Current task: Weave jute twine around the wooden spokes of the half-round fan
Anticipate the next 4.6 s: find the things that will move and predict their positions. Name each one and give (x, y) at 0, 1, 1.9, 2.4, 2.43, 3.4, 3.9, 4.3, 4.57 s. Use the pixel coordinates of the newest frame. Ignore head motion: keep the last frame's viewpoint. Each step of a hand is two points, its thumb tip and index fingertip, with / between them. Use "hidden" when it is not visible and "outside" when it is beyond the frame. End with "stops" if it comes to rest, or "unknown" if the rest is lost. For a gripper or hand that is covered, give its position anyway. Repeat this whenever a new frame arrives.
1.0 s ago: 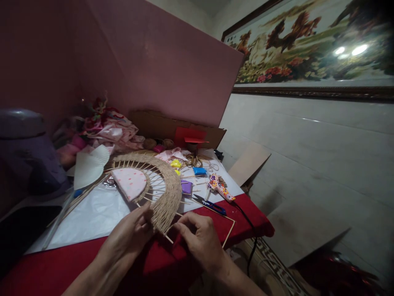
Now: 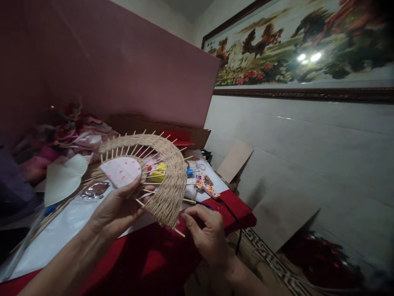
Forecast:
half-round woven fan with wooden spokes: (137, 188) (147, 177) (146, 178) (147, 178) (146, 178) (146, 179) (146, 178) (145, 177) (147, 180)
loose strand of jute twine: (181, 215) (183, 197) (183, 189) (183, 189) (183, 189) (187, 188) (186, 189) (191, 185) (191, 183)
right hand: (183, 215)/(182, 220) (184, 196)/(186, 199) (181, 191)/(186, 194) (179, 190)/(186, 192) (179, 190)/(186, 192) (188, 186)/(190, 191) (186, 187)/(191, 191) (194, 184)/(192, 187) (192, 179)/(190, 182)

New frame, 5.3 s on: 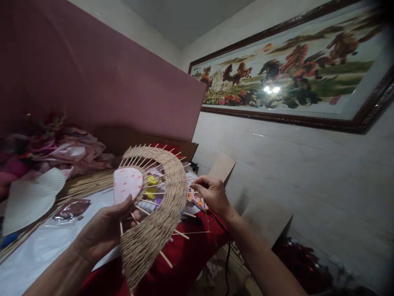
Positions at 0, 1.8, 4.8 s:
loose strand of jute twine: (203, 202) (201, 192) (208, 177)
right hand: (191, 185)/(191, 188) (196, 176)/(197, 178) (202, 169)/(198, 176)

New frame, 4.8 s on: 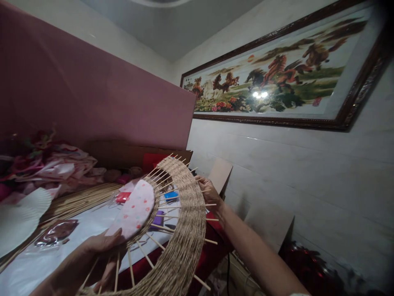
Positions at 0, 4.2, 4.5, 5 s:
loose strand of jute twine: (201, 186) (212, 182) (201, 182) (218, 178)
right hand: (194, 178)/(191, 185) (197, 170)/(199, 171) (192, 175)/(193, 176) (196, 170)/(199, 169)

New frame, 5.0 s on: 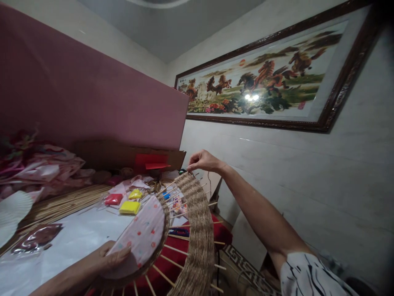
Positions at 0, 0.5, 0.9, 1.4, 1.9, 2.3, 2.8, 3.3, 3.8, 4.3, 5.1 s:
half-round woven fan with wooden spokes: hidden (178, 247) (181, 249) (184, 255) (169, 257) (161, 253) (156, 256) stops
loose strand of jute twine: (208, 178) (211, 183) (183, 185) (175, 192) (170, 200) (163, 201) (158, 205) (159, 199) (162, 205) (168, 203) (174, 207)
right hand: (186, 170)/(189, 170) (191, 177)/(195, 177) (180, 187)/(185, 185) (174, 189)/(176, 190) (167, 203)/(171, 204) (168, 187)/(164, 204) (158, 204)/(159, 208) (159, 199)/(161, 201) (164, 205)/(163, 208) (168, 203)/(169, 207) (174, 206)/(174, 209)

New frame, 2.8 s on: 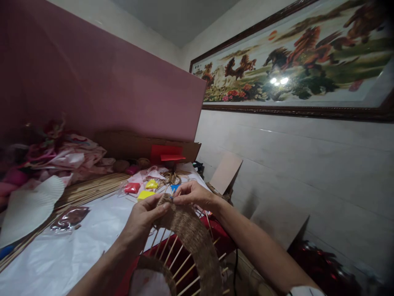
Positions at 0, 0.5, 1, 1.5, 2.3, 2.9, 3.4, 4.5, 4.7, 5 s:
half-round woven fan with wooden spokes: (174, 253) (173, 253) (174, 253) (174, 253) (174, 253) (176, 255) (174, 256) (177, 257) (178, 259) (180, 261)
loose strand of jute twine: (174, 199) (175, 193) (179, 199) (184, 198) (190, 202) (189, 208) (189, 211) (207, 214) (208, 214) (202, 221)
left hand: (172, 205)/(174, 198) (172, 205)/(170, 198) (172, 206)/(167, 200) (172, 206)/(166, 197) (171, 206)/(166, 198) (173, 205)/(167, 196) (170, 204)/(176, 204) (177, 213)/(182, 204) stops
right hand: (175, 199)/(175, 202) (175, 192)/(177, 195) (181, 199)/(180, 202) (185, 198)/(185, 202) (191, 201)/(191, 204) (193, 211)/(190, 215) (194, 213)/(190, 218) (197, 206)/(198, 207) (199, 208)/(199, 208) (203, 225)/(200, 222)

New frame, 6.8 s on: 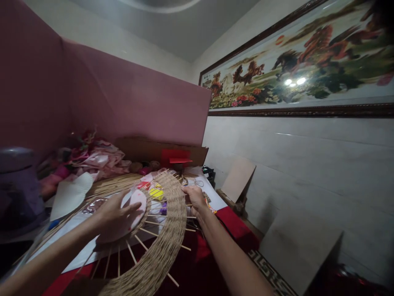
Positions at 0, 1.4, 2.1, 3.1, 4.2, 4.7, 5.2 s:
half-round woven fan with wooden spokes: (148, 230) (147, 220) (151, 217) (150, 218) stops
loose strand of jute twine: (185, 194) (182, 193) (186, 194) (187, 204) (183, 220) (181, 228) (178, 239)
right hand: (181, 187)/(184, 192) (181, 189)/(181, 196) (188, 192)/(183, 195) (193, 206)/(186, 207) (187, 221)/(181, 224) (186, 231)/(180, 232) (178, 241)/(175, 244)

